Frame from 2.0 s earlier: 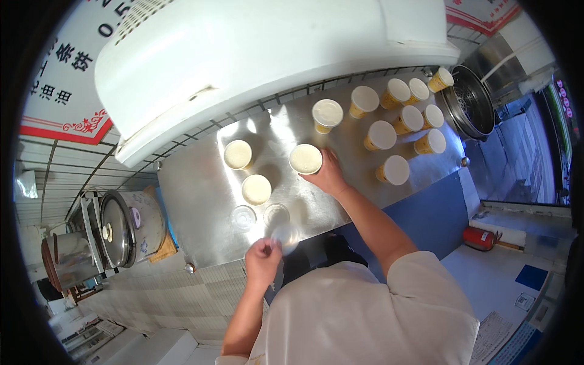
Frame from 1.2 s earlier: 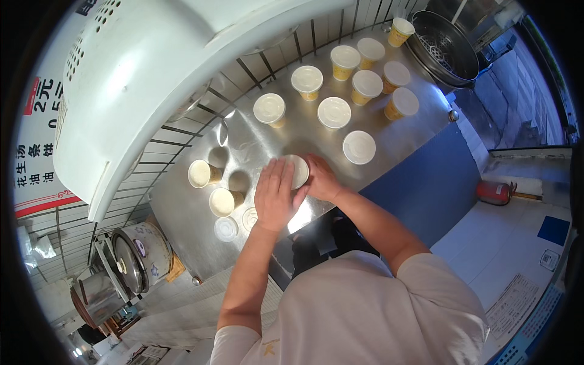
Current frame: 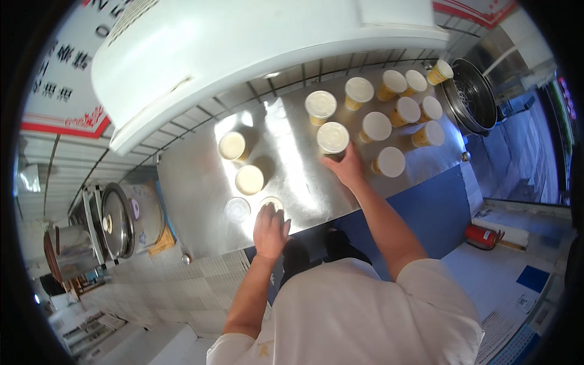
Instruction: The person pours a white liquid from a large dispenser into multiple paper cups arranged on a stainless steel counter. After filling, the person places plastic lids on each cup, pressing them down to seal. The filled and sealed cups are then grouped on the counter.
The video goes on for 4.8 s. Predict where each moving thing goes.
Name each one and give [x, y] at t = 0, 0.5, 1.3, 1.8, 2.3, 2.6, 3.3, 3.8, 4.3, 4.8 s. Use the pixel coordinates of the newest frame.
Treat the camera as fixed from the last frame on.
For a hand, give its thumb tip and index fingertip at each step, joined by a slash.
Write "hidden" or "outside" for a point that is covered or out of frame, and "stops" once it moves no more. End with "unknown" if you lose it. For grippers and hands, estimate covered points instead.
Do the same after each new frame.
yellow paper cup of white drink: [250, 180] [250, 180] [250, 180] [253, 181] [263, 198] [267, 205] [265, 204] [271, 202] [275, 203] [342, 174]
clear plastic lid: [271, 206] [281, 216] [251, 223] [238, 175] [257, 196] [263, 203] [262, 203] [269, 200] [274, 202] [342, 172]
left hand: [288, 223]/[281, 210] [293, 230]/[291, 227] [243, 220]/[246, 219] [240, 185]/[237, 181] [277, 209]/[271, 203] [284, 215]/[271, 200] [281, 217]/[267, 205] [287, 208]/[278, 187] [282, 204]/[265, 187] [247, 217]/[230, 204]
right hand: [326, 158]/[339, 140] [295, 213]/[300, 208] [273, 213]/[275, 208] [257, 194]/[259, 167] [271, 205]/[270, 186] [274, 211]/[270, 193] [272, 211]/[270, 192] [275, 208]/[271, 187] [279, 208]/[278, 186] [328, 185]/[345, 163]

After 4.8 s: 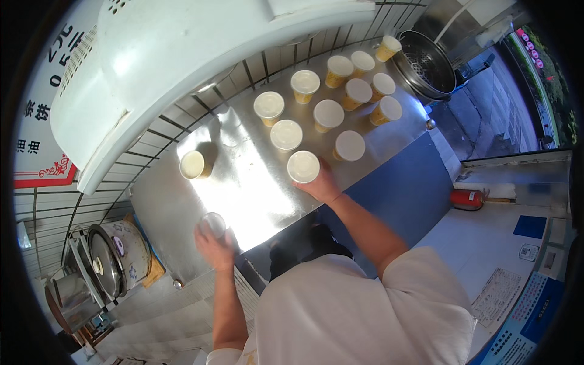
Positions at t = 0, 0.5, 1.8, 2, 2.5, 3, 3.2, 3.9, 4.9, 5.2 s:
yellow paper cup of white drink: [194, 165] [194, 165] [194, 165] [194, 165] [194, 165] [194, 165] [198, 165] [207, 191] [215, 206] [215, 204]
clear plastic lid: [213, 224] [229, 220] [229, 235] [218, 243] [217, 247] [202, 249] [184, 237] [189, 194] [205, 206] [204, 205]
left hand: [224, 231]/[205, 221] [235, 237]/[226, 228] [222, 234]/[220, 237] [210, 237]/[213, 233] [212, 242]/[217, 239] [204, 245]/[206, 245] [185, 234]/[187, 235] [211, 205]/[204, 199] [230, 209]/[216, 191] [229, 209]/[218, 192]
right hand: [295, 183]/[307, 157] [261, 222]/[262, 205] [237, 225]/[242, 220] [227, 235]/[232, 234] [227, 240]/[229, 240] [223, 198]/[228, 181] [217, 181]/[222, 153] [220, 204]/[216, 176] [224, 213]/[221, 199] [224, 213]/[224, 201]

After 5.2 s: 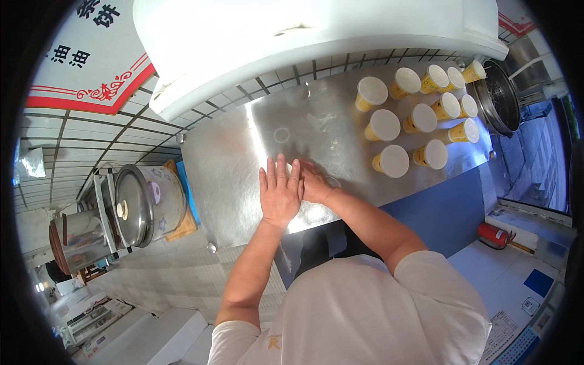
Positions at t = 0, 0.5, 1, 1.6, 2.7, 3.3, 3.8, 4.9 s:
yellow paper cup of white drink: [287, 173] [307, 132] [311, 124] stops
clear plastic lid: [286, 172] [308, 129] [311, 122] stops
clear plastic lid: [331, 184] [331, 184] [327, 203] [329, 218] [312, 194] hidden hidden hidden
left hand: [300, 182]/[294, 161] [297, 132]/[301, 136] [290, 183]/[286, 178] [315, 218]/[320, 220] [361, 298]/[345, 297] [357, 295]/[341, 294] [331, 301]/[328, 299] unknown
right hand: [288, 184]/[289, 172] [317, 166]/[327, 145] [325, 222]/[322, 202] [333, 216]/[333, 217] [318, 190]/[324, 184] [331, 179]/[342, 172] [360, 258]/[363, 255] [300, 214]/[302, 207]

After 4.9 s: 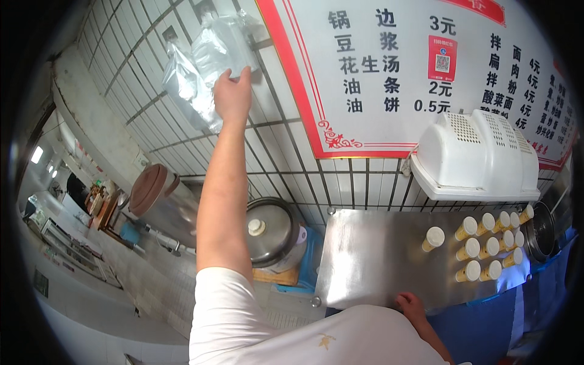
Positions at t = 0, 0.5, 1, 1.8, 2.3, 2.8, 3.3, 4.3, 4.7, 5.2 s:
yellow paper cup with white utensils: [526, 214] [526, 214] [526, 214] [527, 210] [473, 230] [429, 222] [429, 221] [403, 210] stops
left hand: [246, 68]/[228, 70] [217, 64]/[212, 68] [213, 133]/[206, 131] [315, 275]/[309, 277] [323, 269]/[320, 271] [299, 314]/[298, 317] [307, 301]/[305, 303] [306, 318]/[307, 318] [302, 208]/[299, 205] [239, 59]/[226, 64]
right hand: [398, 299]/[398, 297] [396, 298]/[396, 296] [518, 248]/[515, 250] [524, 218]/[524, 219] [480, 241]/[479, 241] [436, 224]/[436, 218] [438, 223]/[435, 219] [413, 219]/[408, 212] [430, 254]/[429, 247] [440, 299]/[442, 296]

